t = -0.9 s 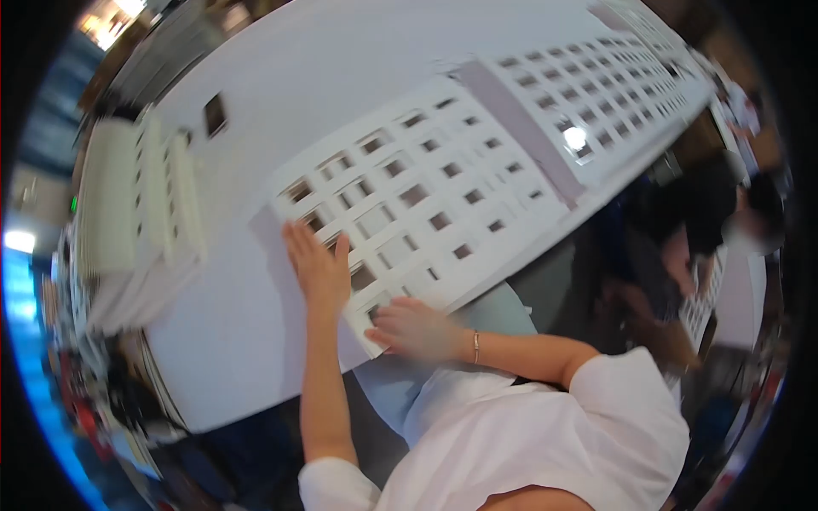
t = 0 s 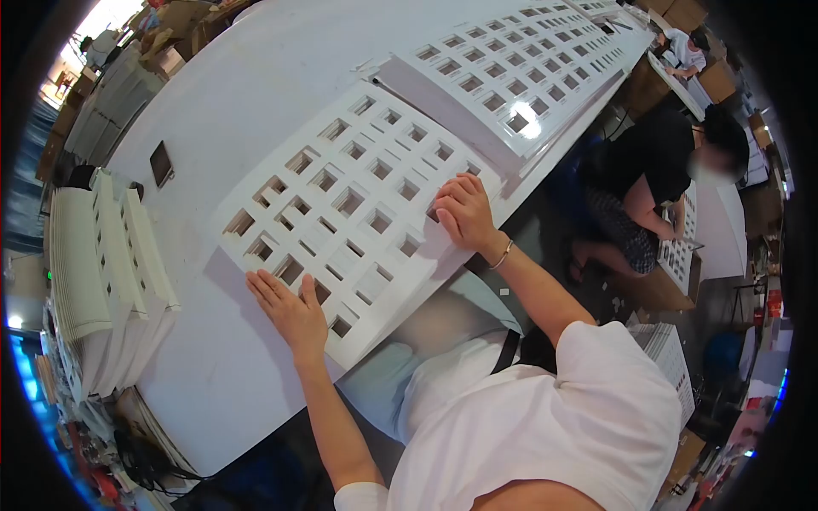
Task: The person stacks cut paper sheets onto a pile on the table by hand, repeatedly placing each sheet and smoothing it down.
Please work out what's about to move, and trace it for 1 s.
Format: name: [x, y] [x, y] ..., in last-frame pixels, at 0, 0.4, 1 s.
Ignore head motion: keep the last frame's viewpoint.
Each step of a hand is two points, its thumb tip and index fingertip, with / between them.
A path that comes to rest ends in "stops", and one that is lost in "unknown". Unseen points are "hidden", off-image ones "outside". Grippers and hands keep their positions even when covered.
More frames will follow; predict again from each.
right hand: [438, 211]/[442, 209] [439, 247]/[442, 223] [459, 245]/[446, 223]

